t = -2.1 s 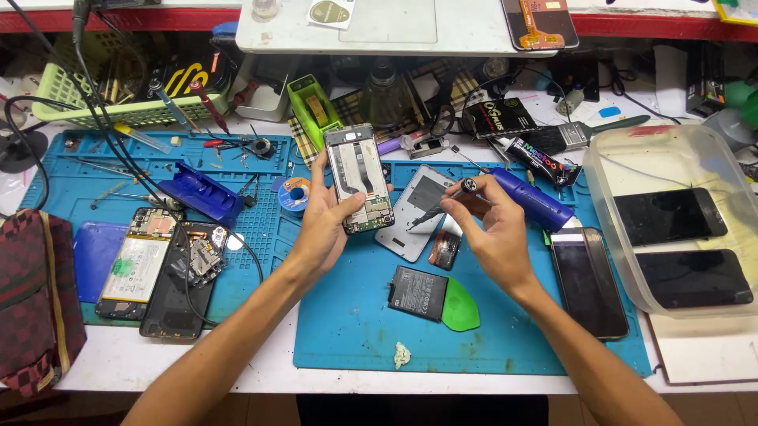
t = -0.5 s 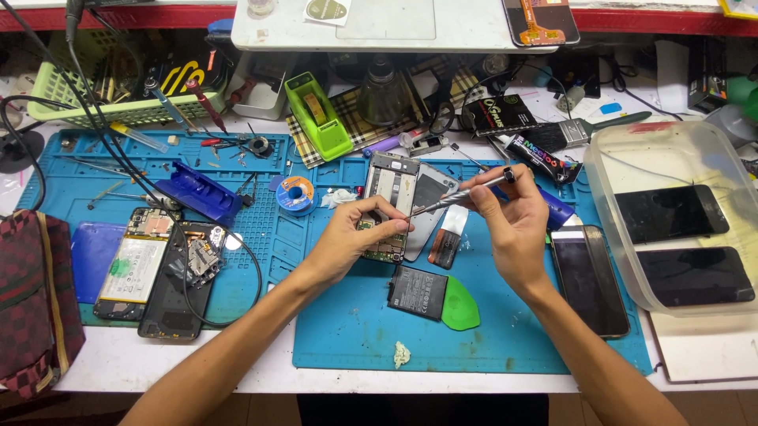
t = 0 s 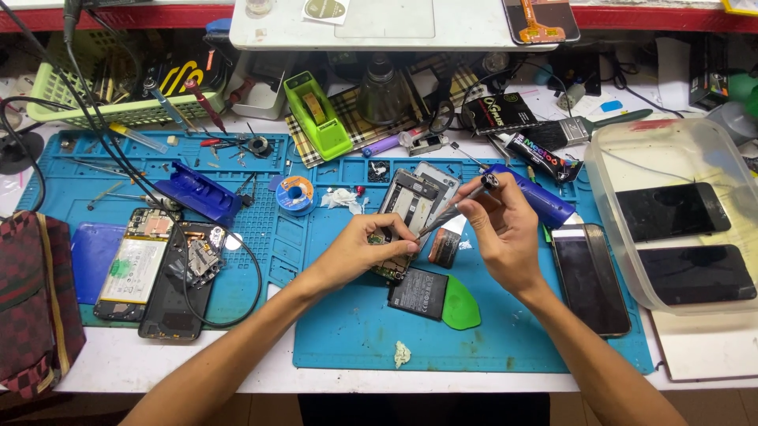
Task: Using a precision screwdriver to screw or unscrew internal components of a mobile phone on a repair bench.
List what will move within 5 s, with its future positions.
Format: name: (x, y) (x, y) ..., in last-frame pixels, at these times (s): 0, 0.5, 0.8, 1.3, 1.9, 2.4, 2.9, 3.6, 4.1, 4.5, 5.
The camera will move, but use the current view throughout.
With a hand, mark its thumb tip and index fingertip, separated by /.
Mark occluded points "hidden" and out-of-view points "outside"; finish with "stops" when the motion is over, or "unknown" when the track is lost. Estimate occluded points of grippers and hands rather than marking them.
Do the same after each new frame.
opened phone with exposed circuit board: (404, 222) (406, 227) (407, 229) (391, 212) (390, 212) (391, 212) (392, 210) (390, 211) (384, 207) (391, 211) (395, 214)
metal precision screwdriver: (455, 209) (454, 208) (452, 210) (459, 203) (455, 217) (447, 221) (438, 224) (437, 230) (437, 215) (452, 201) (457, 203)
left hand: (419, 249)/(420, 245) (422, 255)/(423, 252) (423, 251)/(423, 253) (395, 201)/(404, 213) (388, 199)/(395, 209) (390, 201)/(396, 210) (394, 204)/(401, 213) (408, 211)/(407, 215) (398, 208)/(396, 209) (405, 215)/(403, 215) (399, 205)/(387, 161)
right hand: (464, 198)/(463, 191) (455, 205)/(453, 192) (453, 207)/(447, 196) (470, 194)/(478, 186) (458, 219)/(500, 191) (448, 227)/(478, 216) (441, 232)/(461, 225) (438, 233)/(460, 230) (441, 222)/(464, 211) (472, 202)/(509, 186) (472, 203)/(511, 191)

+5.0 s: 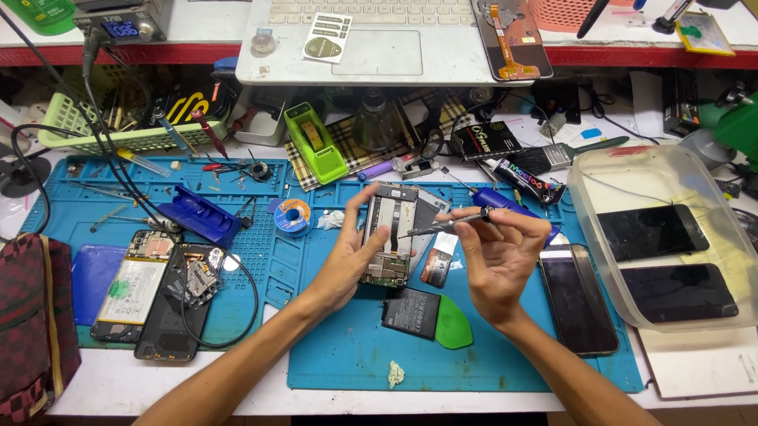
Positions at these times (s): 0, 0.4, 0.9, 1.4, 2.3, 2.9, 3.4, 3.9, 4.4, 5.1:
metal precision screwdriver: (445, 225) (419, 261) (415, 260) (419, 255) (415, 252) (414, 258) (415, 256) (418, 249) (408, 248) (410, 245)
left hand: (391, 226)/(380, 186) (359, 205)/(389, 201) (366, 204)/(395, 198) (367, 203)/(393, 200) (369, 203)/(397, 199) (358, 196)/(392, 196) (356, 196)/(386, 196) (363, 197)/(391, 199) (359, 203)/(386, 201) (360, 209)/(398, 198)
right hand: (460, 225)/(495, 213) (418, 270)/(446, 265) (415, 267)/(439, 263) (420, 262)/(446, 258) (419, 260)/(439, 254) (407, 272)/(437, 258) (413, 266)/(441, 256) (411, 262)/(439, 248) (395, 268)/(428, 243) (403, 269)/(425, 243)

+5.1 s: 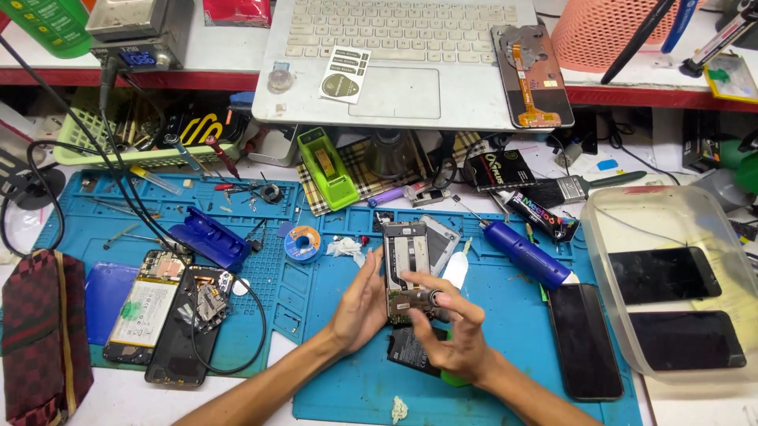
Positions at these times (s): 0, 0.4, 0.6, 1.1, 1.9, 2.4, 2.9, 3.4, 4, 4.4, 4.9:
opened phone with exposed circuit board: (409, 272) (410, 274) (411, 283) (368, 244) (374, 247) (365, 262) (380, 273) (382, 276) stops
metal precision screwdriver: (422, 297) (438, 282) (459, 280) (468, 253) (467, 265) (440, 286) (437, 294) (435, 295) (435, 302) (434, 300) (437, 294)
left hand: (372, 255)/(410, 239) (380, 251)/(401, 235) (381, 260)/(407, 238) (325, 229)/(344, 215) (344, 233)/(368, 211) (343, 249)/(358, 233) (375, 271)/(374, 239) (377, 276)/(377, 244) stops
right hand: (413, 317)/(437, 301) (429, 296)/(465, 273) (449, 289)/(494, 273) (457, 260)/(456, 241) (461, 273)/(457, 259) (431, 295)/(448, 265) (427, 299)/(464, 294) (422, 303)/(454, 299) (426, 310)/(457, 300) (441, 306)/(451, 305) (419, 305)/(459, 290)

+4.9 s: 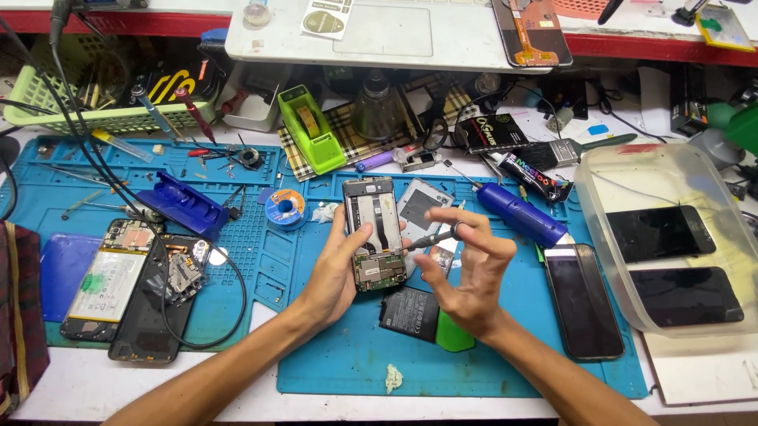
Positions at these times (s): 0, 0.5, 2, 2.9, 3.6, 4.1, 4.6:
opened phone with exposed circuit board: (375, 234) (368, 228) (371, 232) (370, 184) (349, 235) (373, 242) (382, 248)
metal precision screwdriver: (432, 239) (447, 221) (434, 257) (417, 320) (448, 266) (435, 244) (451, 248)
black phone battery: (410, 314) (410, 314) (410, 314) (405, 310) (417, 295) (389, 258) (384, 258)
left hand: (369, 226)/(369, 200) (364, 225)/(363, 194) (375, 241)/(371, 194) (344, 206)/(327, 153) (344, 216)/(339, 189) (361, 218)/(341, 198) (385, 254)/(358, 197)
right hand: (413, 254)/(458, 230) (435, 231)/(440, 201) (420, 240)/(422, 235) (402, 346)/(397, 279) (421, 280)/(409, 267) (406, 257)/(401, 237) (417, 240)/(427, 243)

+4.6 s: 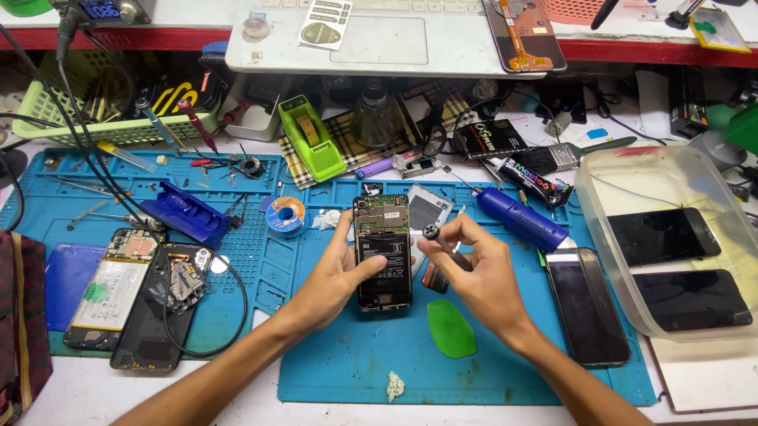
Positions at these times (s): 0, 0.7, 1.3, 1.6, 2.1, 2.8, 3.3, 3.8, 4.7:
opened phone with exposed circuit board: (383, 253) (393, 262) stops
metal precision screwdriver: (451, 252) (445, 242) (448, 240) (441, 242) stops
black phone battery: (385, 263) (393, 279) stops
left hand: (386, 259)/(358, 203) (397, 268)/(377, 213) (398, 275)/(390, 228) (399, 281)/(399, 228) (397, 276)/(392, 222) stops
right hand: (417, 244)/(427, 248) (415, 246)/(411, 240) (423, 248)/(414, 244) (423, 254)/(428, 252) (422, 250)/(418, 247) (422, 250)/(423, 248) stops

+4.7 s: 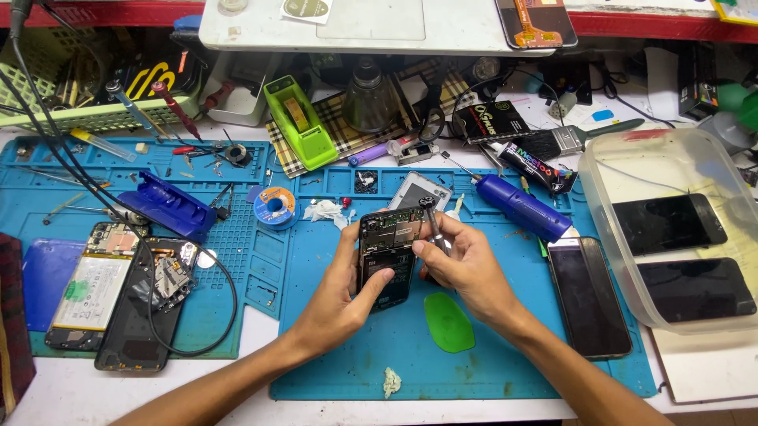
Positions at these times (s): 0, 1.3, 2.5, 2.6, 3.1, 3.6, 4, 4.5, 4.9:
opened phone with exposed circuit board: (387, 258) (387, 258) (389, 258) (386, 257) (384, 259) (386, 261) (372, 254) (353, 252) (349, 256)
metal precision screwdriver: (437, 233) (437, 233) (439, 232) (439, 232) (432, 231) (437, 231) (438, 222) (460, 233) (467, 253)
black phone battery: (385, 276) (384, 276) (385, 276) (385, 275) (384, 272) (386, 276) (372, 266) (355, 262) (350, 264)
left hand: (392, 270)/(385, 220) (391, 270)/(384, 221) (392, 271)/(386, 223) (391, 270)/(387, 225) (396, 268)/(371, 204) (396, 266)/(380, 203) (387, 261)/(355, 203) (355, 249)/(325, 207) (361, 249)/(328, 199)
right hand: (415, 243)/(422, 241) (415, 243)/(420, 242) (417, 245)/(425, 243) (415, 244)/(422, 242) (416, 243)/(410, 237) (413, 246)/(414, 241) (440, 213)/(421, 217) (456, 233)/(465, 226) (469, 207)/(471, 209)

